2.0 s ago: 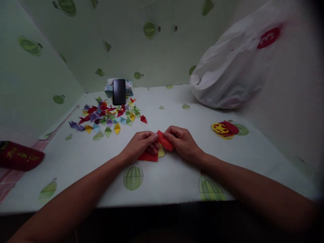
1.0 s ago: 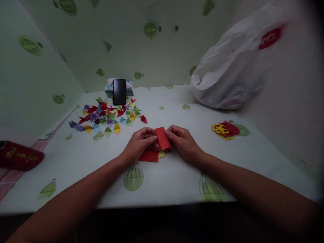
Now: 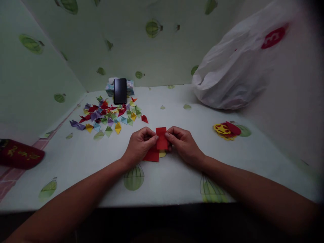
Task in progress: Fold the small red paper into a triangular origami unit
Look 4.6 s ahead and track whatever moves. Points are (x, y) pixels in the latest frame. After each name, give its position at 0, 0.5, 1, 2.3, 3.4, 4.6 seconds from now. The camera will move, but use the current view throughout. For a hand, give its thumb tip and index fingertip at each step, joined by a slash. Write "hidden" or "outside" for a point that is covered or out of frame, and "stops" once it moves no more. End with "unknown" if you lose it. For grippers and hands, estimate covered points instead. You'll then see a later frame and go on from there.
right hand: (164, 134)/(166, 140) (163, 134)/(167, 140) (164, 133)/(169, 139) (162, 137)/(165, 141) (163, 133)/(169, 146) (161, 136)/(168, 144)

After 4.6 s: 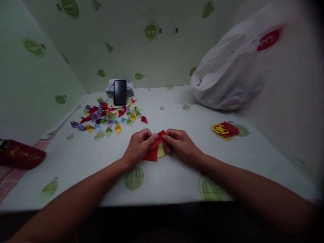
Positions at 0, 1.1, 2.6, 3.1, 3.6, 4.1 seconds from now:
small red folded paper: (158, 140) (157, 144) (156, 145) (157, 146) (157, 146) (156, 152)
left hand: (159, 136)/(153, 143) (157, 139)/(156, 137) (159, 137)/(157, 135) (161, 139)/(161, 139) (161, 139)/(158, 143) (162, 143)/(156, 146)
right hand: (160, 136)/(167, 144) (164, 139)/(164, 137) (164, 136)/(165, 136) (162, 135)/(167, 143) (165, 131)/(168, 142) (158, 143)/(165, 150)

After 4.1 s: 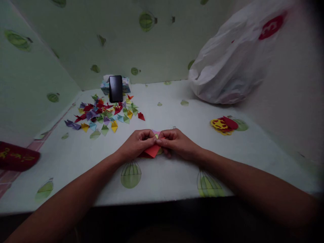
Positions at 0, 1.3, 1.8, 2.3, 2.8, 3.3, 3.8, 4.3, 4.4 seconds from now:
small red folded paper: (153, 150) (158, 141) (159, 139) (158, 140) (157, 140) stops
left hand: (159, 140)/(153, 143) (157, 138)/(159, 133) (159, 140)/(158, 141) (158, 139)/(155, 137) (153, 136)/(152, 134) (154, 137)/(153, 133) (155, 134)/(152, 132) stops
right hand: (154, 140)/(162, 147) (158, 131)/(164, 139) (157, 136)/(162, 138) (158, 138)/(161, 136) (160, 138)/(161, 136) (163, 140)/(163, 139) (162, 141)/(161, 138) (159, 138)/(159, 142) (159, 138)/(160, 145)

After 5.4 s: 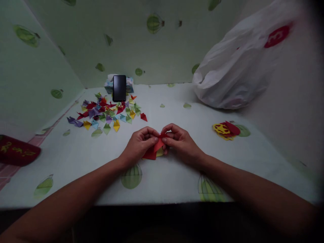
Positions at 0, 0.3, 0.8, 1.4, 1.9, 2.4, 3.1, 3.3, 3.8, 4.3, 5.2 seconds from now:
left hand: (159, 139)/(158, 136) (159, 139)/(159, 137) (157, 138)/(157, 137) (157, 133)/(157, 130) (159, 135)/(159, 133) (157, 135)/(156, 133) (159, 133)/(156, 139) (160, 133)/(156, 139) (163, 140)/(161, 138) (160, 138)/(158, 138) (162, 138)/(158, 139)
right hand: (161, 140)/(163, 136) (162, 140)/(164, 137) (164, 139)/(164, 137) (164, 141)/(161, 141) (163, 139)/(161, 138) (162, 134)/(165, 144) (158, 142)/(162, 145) (160, 139)/(164, 143) (165, 138)/(163, 138) stops

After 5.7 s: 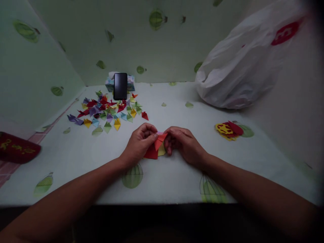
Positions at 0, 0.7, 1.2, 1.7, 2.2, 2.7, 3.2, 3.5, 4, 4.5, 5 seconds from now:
small red folded paper: (160, 140) (162, 143) (160, 139) (162, 134) (162, 135) (163, 135) (161, 134) (160, 134) (165, 139) (161, 141) (161, 138)
left hand: (160, 134)/(156, 133) (163, 137)/(162, 135) (161, 132)/(158, 139) (162, 134)/(158, 136) (162, 136)/(159, 137) (163, 137)/(160, 138) (163, 135)/(160, 137) (162, 134)/(160, 137) (164, 137)/(161, 139) (161, 135)/(161, 140) (162, 134)/(159, 140)
right hand: (168, 130)/(166, 139) (163, 135)/(169, 149) (160, 139)/(164, 146) (165, 135)/(168, 139) (165, 136)/(166, 140) (164, 134)/(166, 141) (165, 137)/(158, 132) (163, 140)/(155, 132) (164, 135)/(165, 140) (162, 138)/(165, 144) (163, 139)/(165, 144)

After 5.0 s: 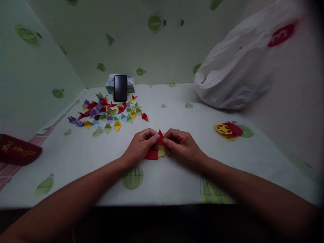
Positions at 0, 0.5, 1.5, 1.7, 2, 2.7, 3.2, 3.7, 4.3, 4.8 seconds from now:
small red folded paper: (161, 139) (163, 137) (167, 144) (168, 142) (164, 136) stops
left hand: (162, 135)/(158, 141) (163, 136)/(159, 142) (167, 143)/(160, 147) (165, 141)/(160, 146) (161, 136)/(159, 139) stops
right hand: (162, 140)/(165, 145) (163, 137)/(168, 141) (165, 134)/(171, 143) (171, 126)/(173, 141) (169, 131)/(168, 141) (167, 135)/(164, 145) (166, 136)/(163, 145) stops

